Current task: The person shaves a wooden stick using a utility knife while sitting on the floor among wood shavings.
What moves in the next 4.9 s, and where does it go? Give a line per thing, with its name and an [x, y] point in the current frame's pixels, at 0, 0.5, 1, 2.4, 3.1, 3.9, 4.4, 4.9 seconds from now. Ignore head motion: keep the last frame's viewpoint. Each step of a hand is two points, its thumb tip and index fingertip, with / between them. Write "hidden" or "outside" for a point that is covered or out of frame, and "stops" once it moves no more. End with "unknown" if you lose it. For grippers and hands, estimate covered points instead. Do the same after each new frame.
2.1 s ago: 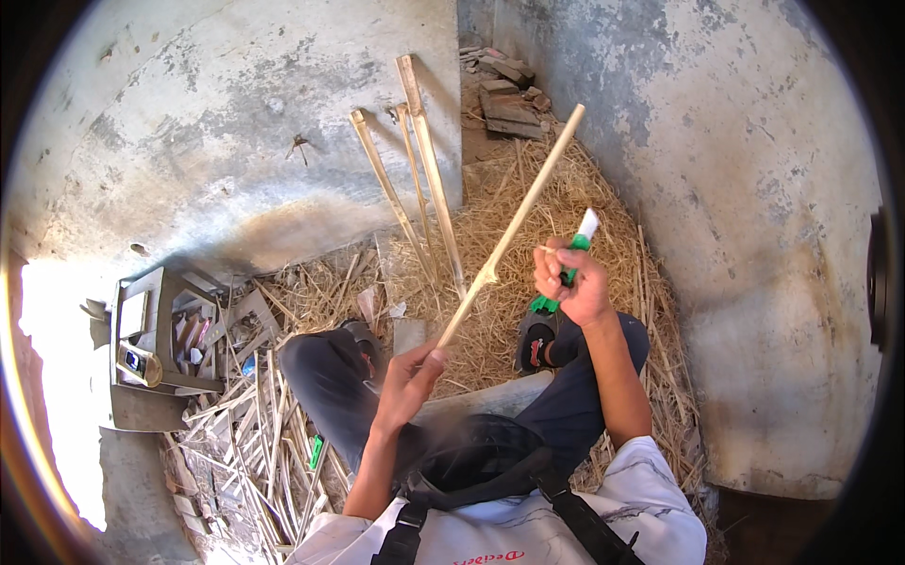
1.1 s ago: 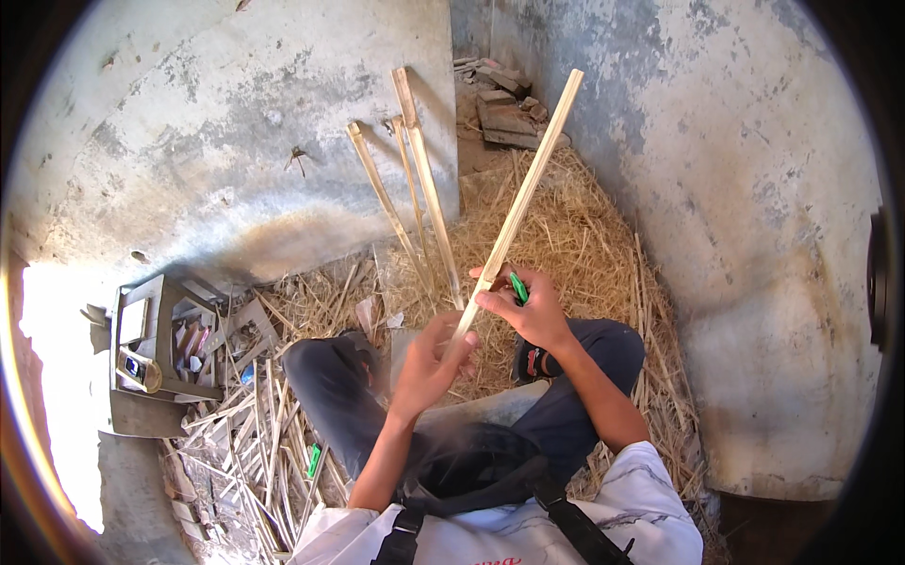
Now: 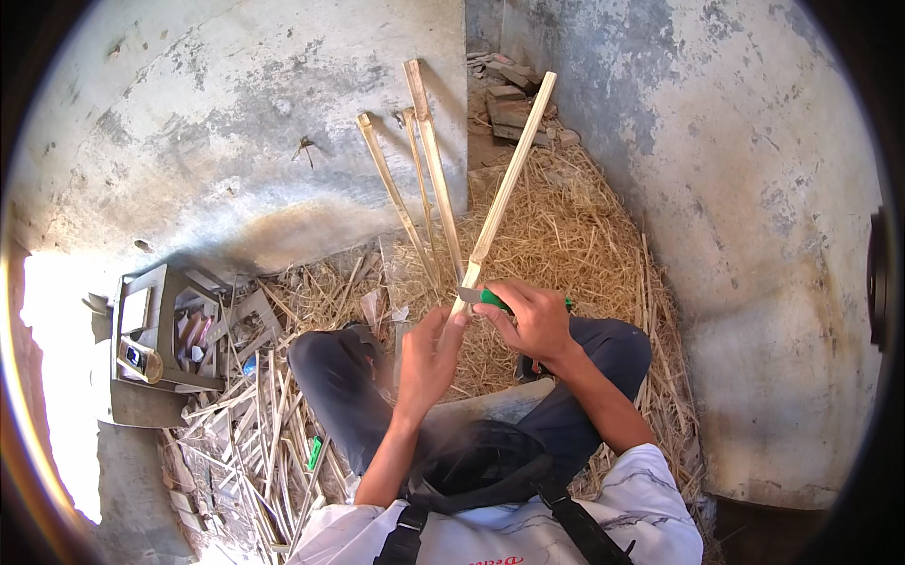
pale bamboo stick: [474, 264] [471, 269] [464, 276] [460, 278] [478, 284] [482, 297] [460, 292] [470, 275]
green utility knife: [506, 301] [506, 294] [501, 297] [515, 303] [511, 298] [528, 286] [551, 279] [509, 288]
left hand: [462, 316]/[463, 319] [461, 322]/[459, 332] [453, 331]/[449, 337] [449, 333]/[454, 343] [462, 336]/[456, 341] [457, 344]/[465, 363] [443, 339]/[452, 358] [450, 332]/[464, 336]
right hand: [477, 308]/[488, 291] [480, 302]/[491, 288] [474, 305]/[486, 287] [487, 316]/[502, 302] [486, 301]/[493, 299] [507, 303]/[503, 307] [524, 291]/[518, 292] [492, 303]/[497, 286]

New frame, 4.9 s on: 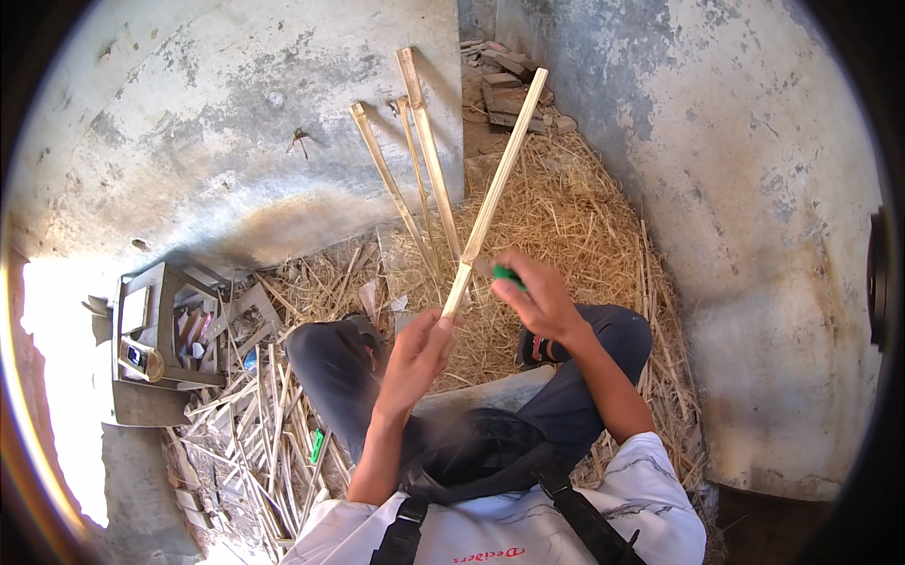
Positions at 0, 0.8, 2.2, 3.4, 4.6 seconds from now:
pale bamboo stick: [467, 261] [467, 260] [465, 270] [480, 271] [477, 278]
green utility knife: [506, 274] [497, 288] [503, 287] [523, 273] [502, 298]
left hand: [447, 320]/[462, 323] [449, 318]/[451, 315] [444, 329]/[441, 326] [457, 325]/[467, 331] [454, 330]/[462, 338]
right hand: [489, 289]/[494, 272] [469, 299]/[482, 282] [477, 295]/[484, 289] [487, 277]/[483, 281] [486, 303]/[489, 291]

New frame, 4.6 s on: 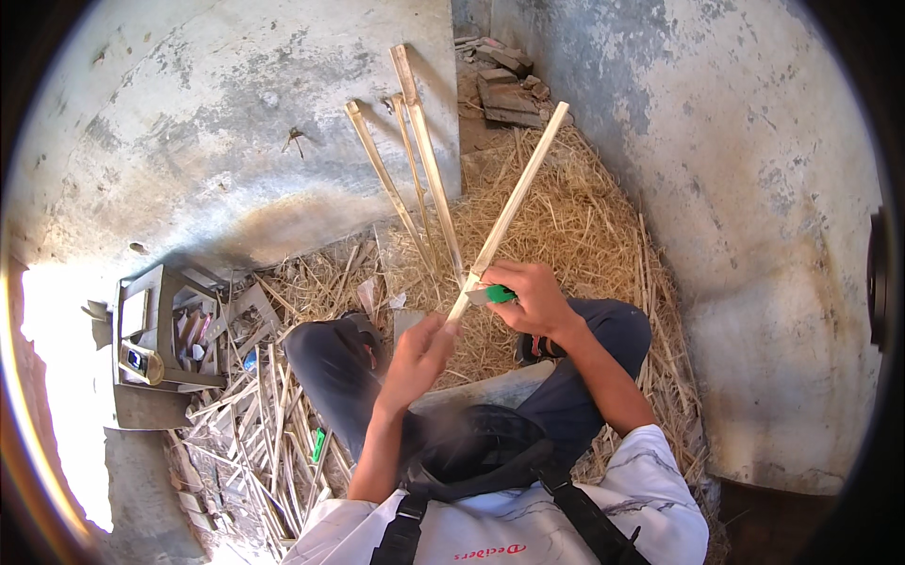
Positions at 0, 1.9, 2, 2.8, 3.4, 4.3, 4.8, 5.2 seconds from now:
pale bamboo stick: [475, 274] [463, 257] [463, 258] [461, 263] [467, 255] [466, 263] [471, 260] [467, 251]
green utility knife: [501, 294] [496, 279] [496, 280] [494, 287] [491, 286] [494, 279] [502, 284] [514, 271]
left hand: [452, 327]/[461, 335] [447, 315]/[445, 312] [448, 316]/[445, 314] [445, 323]/[439, 316] [453, 323]/[447, 309] [455, 332]/[465, 321] [445, 326]/[436, 302] [450, 320]/[440, 295]
right hand: [485, 300]/[488, 288] [471, 287]/[484, 273] [471, 288]/[484, 274] [481, 292]/[477, 293] [468, 295]/[480, 281] [468, 285]/[484, 275] [483, 289]/[480, 300] [477, 279]/[481, 280]

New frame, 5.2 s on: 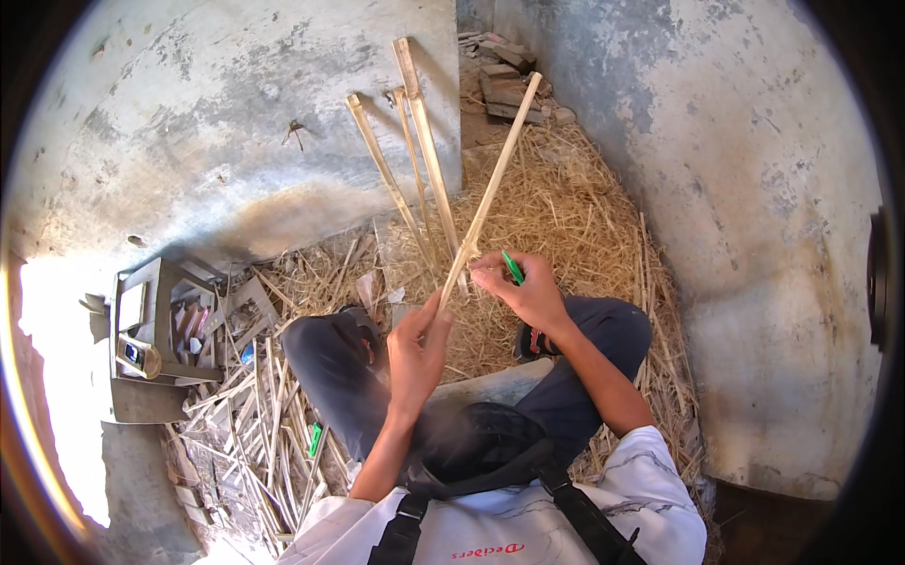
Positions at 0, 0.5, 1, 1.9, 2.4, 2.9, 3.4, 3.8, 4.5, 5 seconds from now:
pale bamboo stick: [467, 247] [482, 249] [486, 251] [486, 247] [472, 236] [477, 237] [475, 243] [472, 255] [464, 254] [461, 254]
green utility knife: [513, 268] [517, 273] [520, 272] [524, 269] [497, 278] [501, 274] [503, 268] [502, 270] [494, 277] [493, 280]
left hand: [448, 316]/[438, 291] [456, 319]/[446, 290] [447, 314]/[440, 284] [459, 315]/[464, 294] [454, 310]/[462, 297] [457, 315]/[449, 290] [457, 324]/[452, 302] [448, 322]/[463, 305] stops
right hand: [476, 275]/[481, 276] [484, 265]/[485, 276] [485, 268]/[489, 280] [488, 266]/[490, 274] [475, 289]/[490, 271] [475, 283]/[492, 270] [478, 274]/[494, 263] [484, 271]/[483, 284] [472, 288]/[484, 274] [469, 292]/[481, 275]

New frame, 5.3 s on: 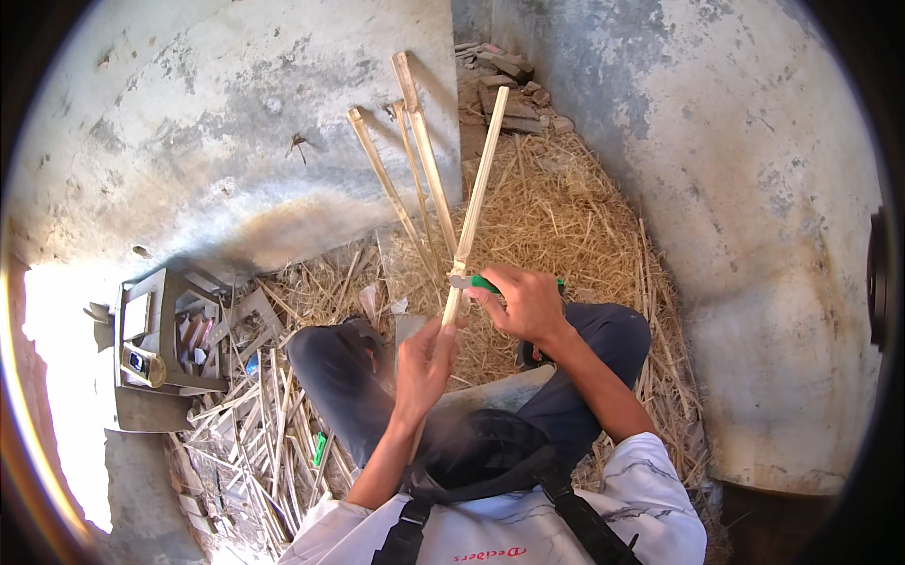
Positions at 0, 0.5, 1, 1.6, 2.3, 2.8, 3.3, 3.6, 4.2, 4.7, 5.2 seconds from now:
pale bamboo stick: [460, 264] [461, 276] [463, 274] [474, 277] [462, 266] [464, 258] [462, 262] [458, 267] [462, 249] [464, 248] [472, 252]
green utility knife: [493, 285] [494, 289] [507, 282] [500, 290] [523, 269] [491, 283] [492, 282] [490, 283] [481, 291] [482, 289] [494, 281]
left hand: [449, 328]/[462, 325] [439, 338]/[462, 341] [452, 334]/[460, 324] [457, 332]/[471, 328] [450, 323]/[469, 323] [455, 320]/[463, 313] [454, 327]/[455, 320] [449, 331]/[459, 324] [446, 326]/[441, 303] [450, 328]/[444, 310] [455, 336]/[451, 313]
right hand: [469, 293]/[483, 281] [471, 295]/[479, 302] [472, 293]/[482, 282] [481, 288]/[491, 281] [490, 280]/[496, 268] [472, 294]/[482, 281] [472, 290]/[484, 278] [468, 291]/[479, 280] [463, 304]/[469, 282] [463, 301]/[473, 283] [474, 290]/[481, 280]

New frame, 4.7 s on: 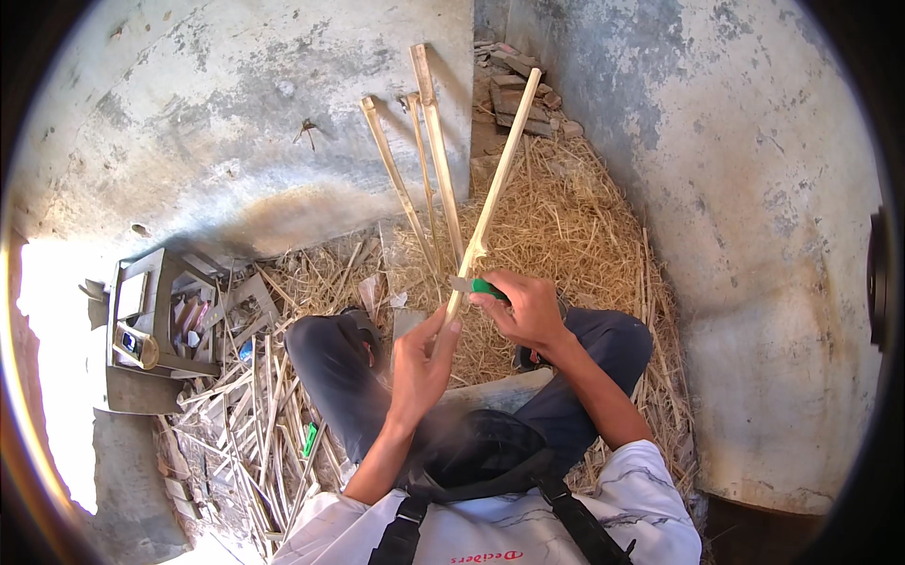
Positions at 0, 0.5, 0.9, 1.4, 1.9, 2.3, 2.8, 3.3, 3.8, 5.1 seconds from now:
pale bamboo stick: [475, 246] [483, 251] [481, 244] [487, 254] [475, 248] [493, 240] [483, 229] [482, 241] [469, 241] [470, 232]
green utility knife: [491, 288] [503, 281] [489, 291] [511, 278] [492, 286] [513, 268] [492, 288] [501, 276] [487, 292] [488, 295]
left hand: [456, 326]/[450, 307] [461, 334]/[457, 311] [456, 330]/[452, 307] [459, 334]/[459, 313] [457, 328]/[459, 315] [446, 332]/[457, 334] [445, 322]/[455, 337] [443, 340]/[449, 362] [436, 341]/[441, 365] [444, 333]/[441, 360]
right hand: [471, 300]/[481, 281] [482, 289]/[490, 280] [470, 301]/[483, 289] [489, 284]/[496, 280] [474, 296]/[486, 287] [495, 271]/[500, 272] [474, 296]/[487, 285] [487, 281]/[501, 273] [473, 300]/[478, 290] [469, 305]/[481, 294]

